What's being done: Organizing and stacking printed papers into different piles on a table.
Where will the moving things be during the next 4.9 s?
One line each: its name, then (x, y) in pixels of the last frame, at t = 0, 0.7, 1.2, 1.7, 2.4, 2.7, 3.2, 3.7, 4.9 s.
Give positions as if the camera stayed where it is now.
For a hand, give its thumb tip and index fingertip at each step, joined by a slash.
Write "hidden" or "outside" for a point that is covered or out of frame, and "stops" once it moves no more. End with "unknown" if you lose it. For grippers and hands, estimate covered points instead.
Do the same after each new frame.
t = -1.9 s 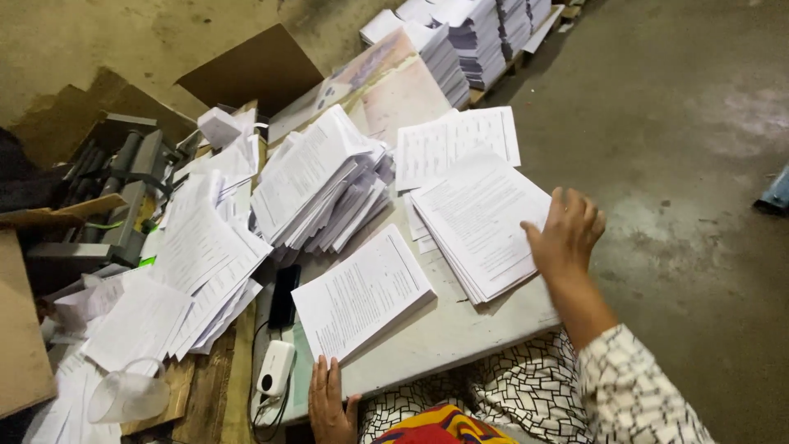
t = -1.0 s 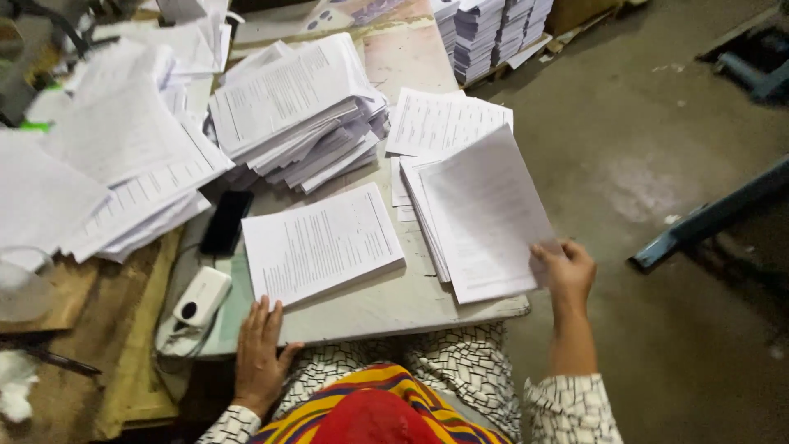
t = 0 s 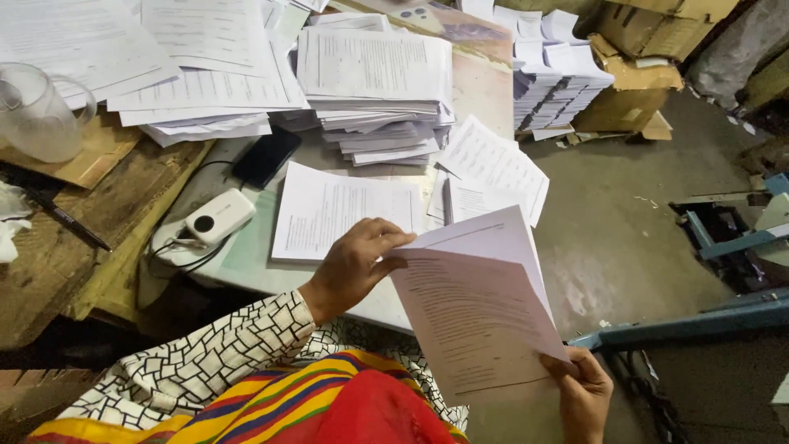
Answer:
folded printed sheet: (478, 308) (467, 285) (451, 136) (352, 232) (343, 239) (358, 232) (355, 190) (357, 188) (353, 194)
left hand: (405, 263)/(413, 233) (347, 256)/(343, 256) (339, 119)/(323, 117) (288, 245)/(278, 242) (291, 257)/(294, 245) (290, 234)/(289, 230) (294, 222)/(271, 197) (294, 227)/(272, 197) (319, 254)/(331, 242)
right hand: (545, 359)/(553, 361) (514, 355)/(521, 328) (508, 215)/(514, 204) (412, 248)/(417, 251) (404, 256)/(398, 253) (409, 250)/(411, 252) (405, 237)/(423, 239) (407, 238)/(427, 233) (399, 245)/(419, 234)

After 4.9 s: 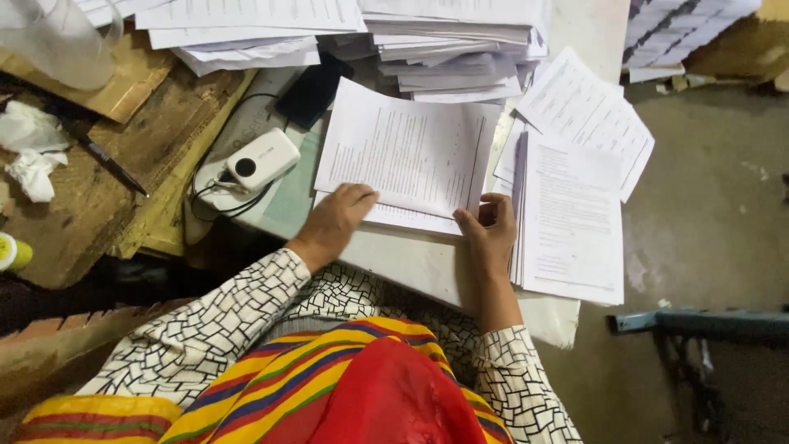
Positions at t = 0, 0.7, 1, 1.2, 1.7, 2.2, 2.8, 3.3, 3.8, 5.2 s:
folded printed sheet: (408, 148) (397, 152) (398, 157) (400, 157) (395, 153) (392, 152) (398, 157) (397, 166) (393, 171) (401, 172)
left hand: (364, 214)/(379, 203) (370, 219)/(382, 214) (358, 219)/(366, 214) (329, 211)/(332, 209) (317, 215)/(320, 212) (318, 193)/(313, 191) (315, 194)/(323, 179) (314, 205)/(319, 195) (389, 261)/(394, 222) (338, 268)/(337, 214)
right hand: (456, 213)/(481, 202) (400, 233)/(399, 211) (404, 231)/(401, 212) (415, 230)/(416, 215) (452, 229)/(457, 225) (449, 235)/(453, 226) (456, 235)/(456, 221) (452, 237)/(449, 229) (406, 248)/(407, 218) (460, 257)/(471, 229)

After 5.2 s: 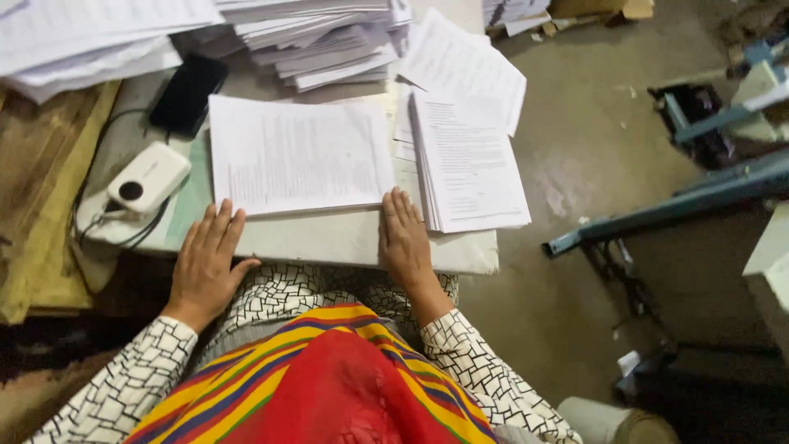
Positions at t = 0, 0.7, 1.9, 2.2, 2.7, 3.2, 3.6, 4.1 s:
folded printed sheet: (471, 160) (470, 162) (438, 174) (406, 61) (315, 185) (302, 198) (311, 187) (306, 144)
left hand: (263, 265)/(244, 212) (265, 267)/(248, 215) (307, 185)/(303, 189) (251, 118)/(241, 117) (248, 215)/(243, 204) (236, 231)/(248, 212) (234, 222)/(236, 210) (234, 200)/(204, 190)
right hand: (382, 222)/(383, 193) (501, 205)/(522, 212) (531, 177)/(559, 165) (465, 149)/(480, 146) (377, 194)/(382, 191) (373, 206)/(359, 195) (388, 207)/(372, 198) (365, 189)/(372, 184)

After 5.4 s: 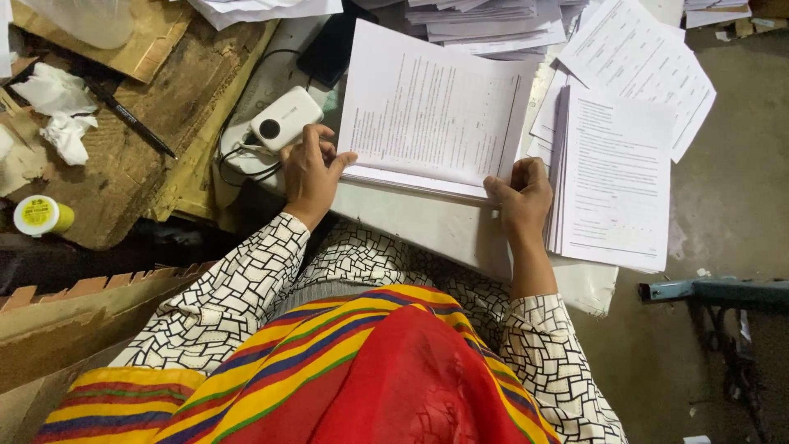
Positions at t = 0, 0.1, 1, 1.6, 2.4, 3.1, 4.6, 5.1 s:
folded printed sheet: (434, 109) (434, 108) (431, 116) (430, 118) (431, 123) (431, 129) stops
left hand: (357, 156)/(330, 137) (356, 156)/(331, 138) (369, 181)/(377, 173) (341, 179)/(355, 169) (354, 164)/(360, 168) (370, 173)/(370, 178) (386, 226)/(375, 173) (308, 144)/(288, 99)
right hand: (489, 182)/(509, 176) (489, 182)/(509, 176) (460, 190)/(449, 164) (446, 203)/(439, 181) (497, 190)/(492, 193) (492, 202)/(493, 199) (473, 227)/(488, 190) (475, 224)/(491, 189)

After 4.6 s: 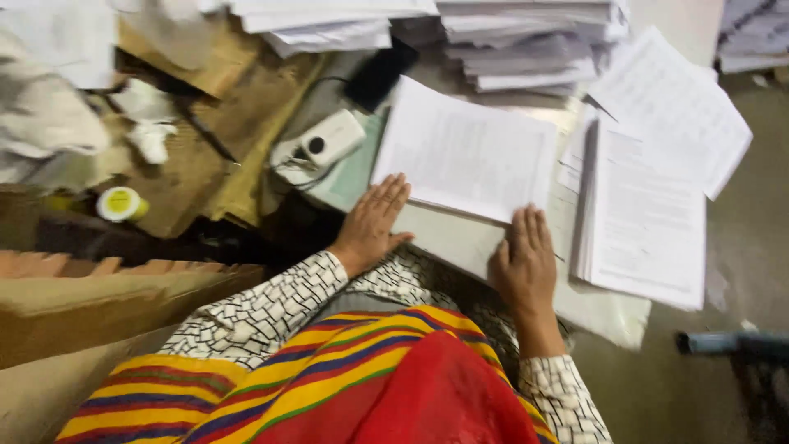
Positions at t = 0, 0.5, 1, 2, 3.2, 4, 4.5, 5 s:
folded printed sheet: (648, 213) (648, 213) (648, 213) (648, 213) (654, 215) (670, 220) (630, 221) (618, 230)
white power bank: (332, 139) (340, 138) (408, 153) (431, 190) stops
left hand: (417, 238)/(410, 187) (350, 159)/(337, 118) (412, 176)/(411, 122) (462, 305)/(516, 274) (452, 304)/(516, 275) stops
right hand: (501, 245)/(518, 210) (503, 242)/(520, 209) (504, 245)/(521, 212) (536, 264)/(536, 243) (671, 278)/(686, 284) (673, 307)/(694, 311) (643, 300)/(665, 302) (633, 298)/(657, 300)

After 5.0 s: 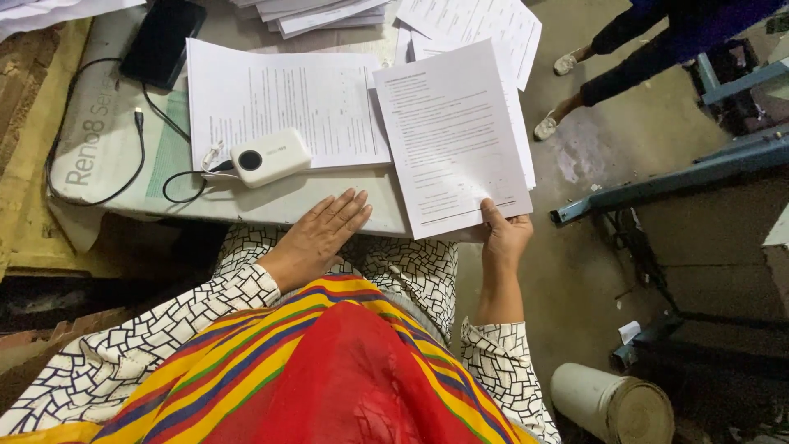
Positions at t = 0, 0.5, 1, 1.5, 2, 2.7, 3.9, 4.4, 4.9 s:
folded printed sheet: (452, 139) (451, 135) (435, 153) (399, 164) (405, 168) (408, 167) (403, 172) stops
left hand: (337, 261)/(372, 212) (365, 246)/(368, 192) (415, 201)/(402, 187) (400, 249)/(406, 233) (400, 262)/(395, 253) (406, 264)/(404, 248) (393, 225)/(390, 225) (323, 159)/(322, 163) (302, 146)/(299, 151)
right hand: (477, 196)/(496, 191) (482, 200)/(497, 195) (455, 222)/(467, 219) (441, 238)/(436, 231) (433, 250)/(421, 244) (432, 252)/(420, 248) (420, 251)/(421, 246) (417, 253)/(421, 253) (420, 253)/(424, 253)

